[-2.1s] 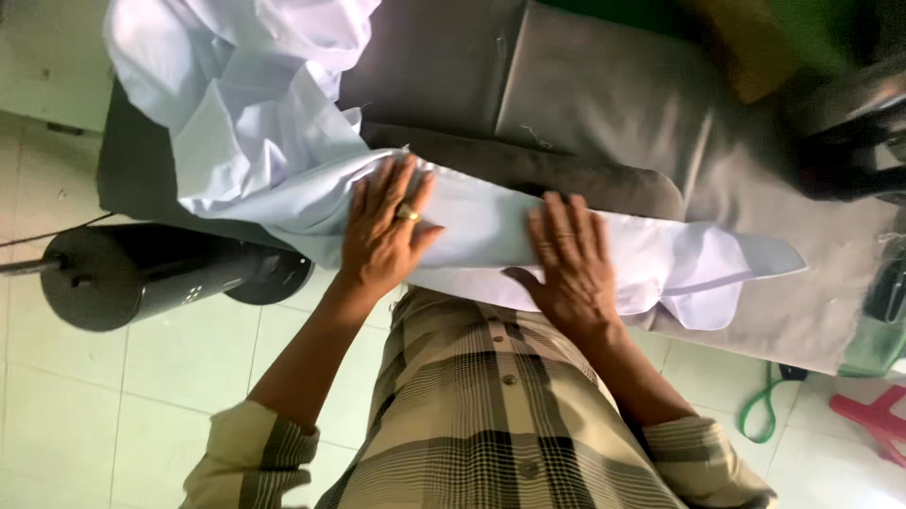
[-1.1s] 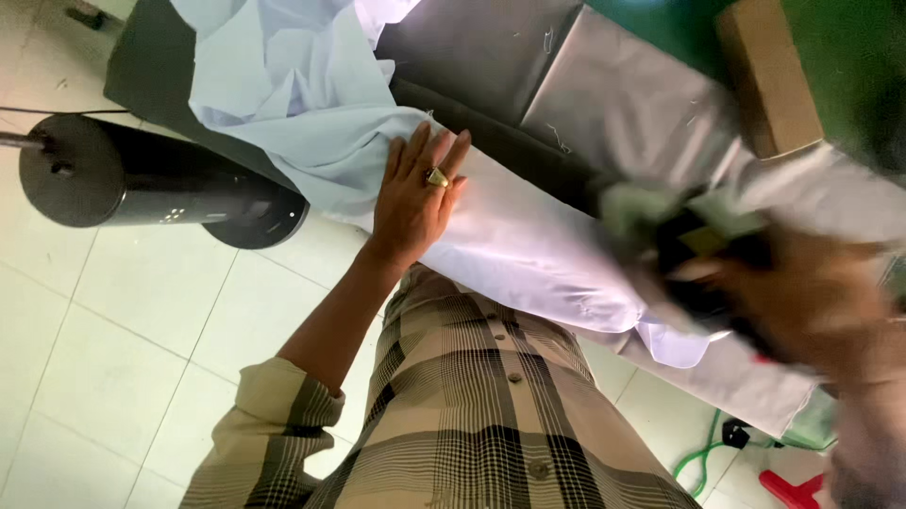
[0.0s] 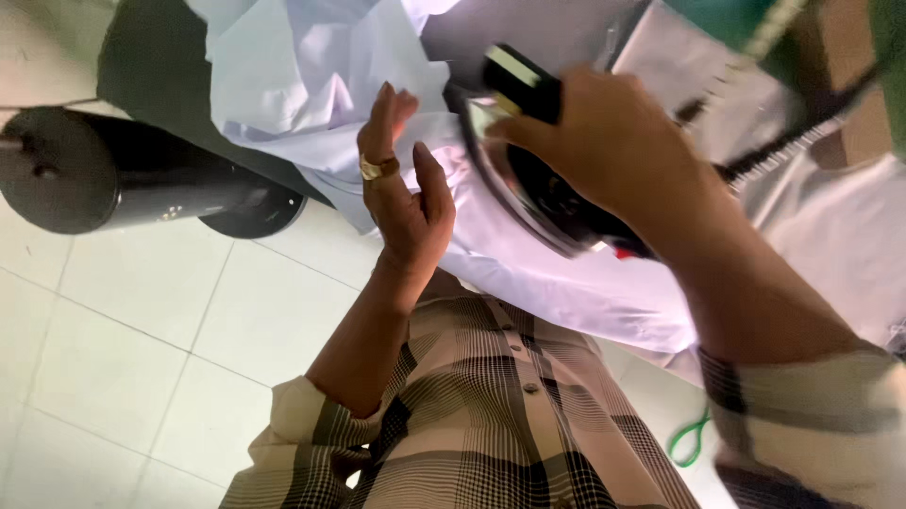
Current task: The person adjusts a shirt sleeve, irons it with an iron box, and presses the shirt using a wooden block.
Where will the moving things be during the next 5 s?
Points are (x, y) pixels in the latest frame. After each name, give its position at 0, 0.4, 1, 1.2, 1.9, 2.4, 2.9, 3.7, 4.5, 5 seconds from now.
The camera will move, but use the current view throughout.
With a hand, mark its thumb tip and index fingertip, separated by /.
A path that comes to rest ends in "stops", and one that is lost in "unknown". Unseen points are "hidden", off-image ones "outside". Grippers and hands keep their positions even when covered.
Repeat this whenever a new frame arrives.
white long-sleeved shirt: (354, 148) (387, 150) (383, 157) (387, 154) (387, 154) (372, 150) (361, 146) (394, 144) (412, 139) (412, 139)
black and steel steam iron: (552, 177) (607, 211) (693, 279) (729, 296) (819, 314) (577, 213) (547, 171) (762, 293) (772, 287) (803, 315)
rectangular wooden block: (849, 85) (849, 85) (849, 85) (849, 85) (849, 85) (849, 85) (849, 85) (849, 85) (859, 98) (573, 198)
left hand: (411, 146)/(385, 97) (465, 146)/(466, 117) (486, 160)/(486, 132) (487, 160)/(489, 134) (487, 161)/(490, 132) (453, 160)/(454, 115) (450, 154)/(429, 102) (502, 167)/(508, 134) (832, 81)/(860, 78) (559, 231)/(624, 202)
right hand: (488, 131)/(544, 130) (530, 166)/(590, 176) (642, 243)/(699, 245) (691, 265)/(744, 266) (814, 255)/(840, 313) (508, 180)/(576, 187) (485, 126)/(553, 122) (729, 262)/(773, 264) (755, 265)/(788, 269) (803, 265)/(832, 285)

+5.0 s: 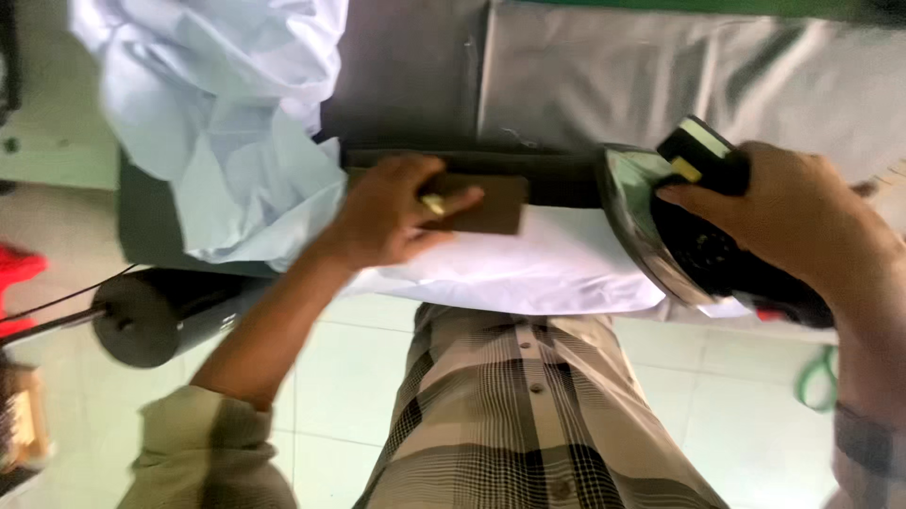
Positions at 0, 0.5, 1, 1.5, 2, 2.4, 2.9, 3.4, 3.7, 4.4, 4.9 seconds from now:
white long-sleeved shirt: (283, 198) (283, 198) (283, 198) (289, 185) (293, 185) (295, 200) (333, 193) (347, 199) (354, 196) (357, 199) (328, 202)
black and steel steam iron: (701, 233) (769, 207) (887, 95) (895, 88) (895, 88) (895, 88) (895, 88) (895, 88) (895, 88) (895, 88) (760, 159)
rectangular wooden block: (453, 204) (571, 216) (612, 116) (498, 83) stops
left hand: (454, 237)/(475, 196) (584, 256)/(627, 209) (621, 159)/(656, 108) (405, 182)/(407, 153) (316, 240)/(317, 230) (279, 178)/(260, 186) (410, 167)/(379, 140) (596, 270)/(602, 224) (625, 277)/(602, 220) (634, 290)/(633, 224) (454, 205)/(429, 177)
right hand: (668, 188)/(723, 193) (758, 179)/(802, 186) outside (723, 195)/(702, 173) (735, 263)/(729, 231) (645, 264)/(655, 264) (683, 236)/(685, 223) (680, 247)/(684, 236) (675, 246)/(682, 235) (896, 138)/outside (733, 144)/(784, 151)

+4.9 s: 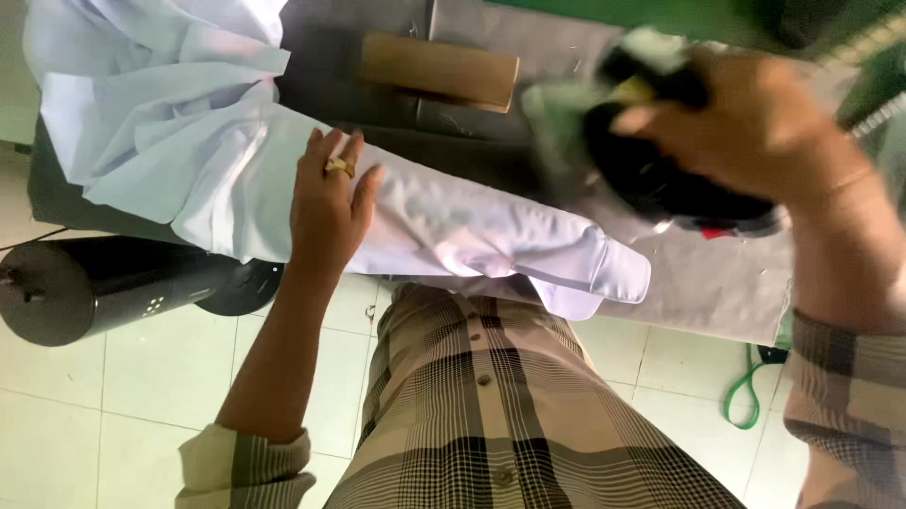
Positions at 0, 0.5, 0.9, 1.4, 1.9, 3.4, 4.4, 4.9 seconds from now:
white long-sleeved shirt: (255, 163) (262, 160) (258, 146) (258, 146) (258, 146) (257, 163) (166, 134) (280, 49)
black and steel steam iron: (644, 141) (518, 188) (586, 187) (626, 170) (730, 145) (611, 102) stops
rectangular wooden block: (439, 71) (439, 71) (439, 71) (472, 61) (541, 198) (500, 59) stops
left hand: (378, 172)/(357, 145) (402, 154)/(368, 109) (406, 127)/(380, 103) (467, 104)/(491, 47) (542, 236)/(588, 197) (214, 211)/(198, 185) (56, 103)/(70, 129) (40, 97)/outside
right hand: (618, 123)/(662, 134) (486, 198)/(513, 164) (587, 175)/(614, 171) (624, 159)/(645, 161) (697, 128)/(731, 126) (640, 253)/(636, 250) (587, 224)/(600, 203) (730, 159)/(731, 157)

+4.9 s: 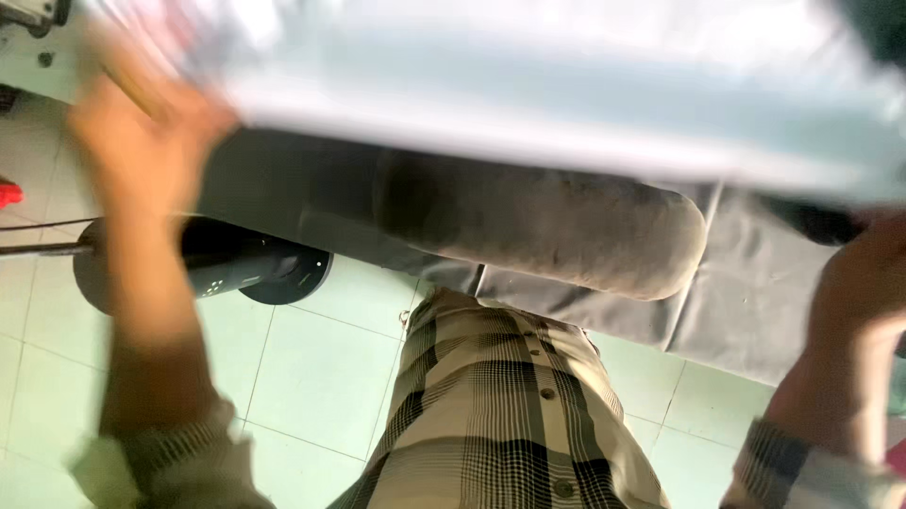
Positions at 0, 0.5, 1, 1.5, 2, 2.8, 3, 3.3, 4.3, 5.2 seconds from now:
white long-sleeved shirt: (425, 71) (410, 178) (424, 178) (421, 172) (431, 190) (401, 153) (427, 176) (434, 176) (451, 165) (427, 170)
left hand: (234, 100)/(191, 89) (331, 234)/(320, 235) (376, 200)/(392, 178) (332, 151)/(303, 122) (466, 290)/(450, 257) (489, 229)/(487, 134) (565, 209)/(583, 182) (706, 232)/(707, 208) (504, 240)/(487, 160) (484, 281)/(472, 230)
right hand: (837, 221)/(838, 218) (753, 277)/(735, 265) (763, 303)/(756, 264) (624, 288)/(712, 233) (671, 231)/(707, 220) (752, 247)/(765, 234) (731, 311)/(716, 330) (694, 289)/(674, 305) (670, 310)/(660, 335) (444, 137)/(467, 131)

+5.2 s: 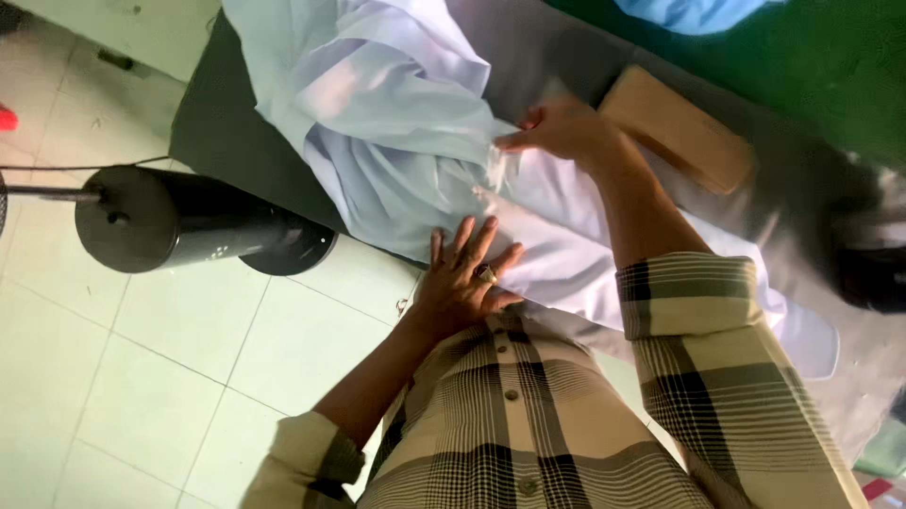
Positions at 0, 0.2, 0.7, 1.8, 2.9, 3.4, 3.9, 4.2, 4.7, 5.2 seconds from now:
white long-sleeved shirt: (474, 177) (480, 190) (495, 195) (524, 182) (543, 175) (540, 186) (537, 178) (533, 182) (569, 190) (547, 190)
left hand: (523, 299)/(522, 247) (511, 309)/(513, 257) (571, 267)/(597, 220) (759, 244)/(776, 238) (738, 236)/(739, 204) (729, 228)/(723, 221) (770, 253)/(771, 247) (765, 252)/(776, 241) (690, 312)/(706, 309) (660, 328)/(684, 319)
right hand: (499, 147)/(521, 141) (514, 135)/(531, 135) (679, 318)/(753, 279) (770, 334)/(776, 329) (771, 351)/(739, 364) (727, 329)/(718, 347) (764, 333)/(760, 349) (743, 332)/(740, 347) (743, 358)/(737, 369) (734, 333)/(742, 321)

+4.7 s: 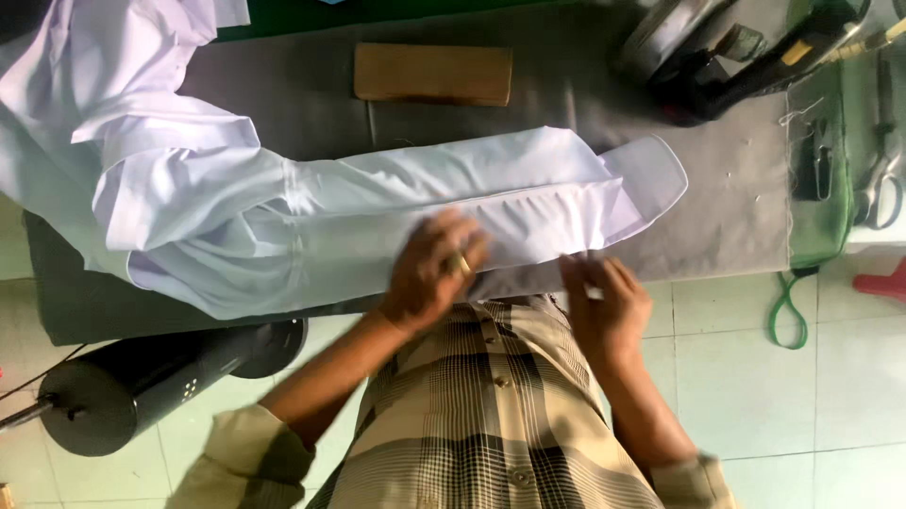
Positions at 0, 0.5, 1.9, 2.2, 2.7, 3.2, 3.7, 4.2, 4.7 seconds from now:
left hand: (488, 243)/(490, 236) (479, 270)/(486, 253) (519, 213)/(504, 206) (510, 208)/(496, 209) (507, 218)/(512, 203) (531, 228)/(531, 200) (533, 223)/(536, 194) (527, 220)/(528, 205) (530, 224)/(521, 210)
right hand: (555, 260)/(561, 271) (540, 239)/(540, 225) (593, 189)/(589, 186) (559, 194)/(548, 192) (558, 203)/(549, 202) (570, 191)/(569, 178) (554, 191)/(562, 186) (552, 194)/(563, 189) (543, 182)/(555, 181)

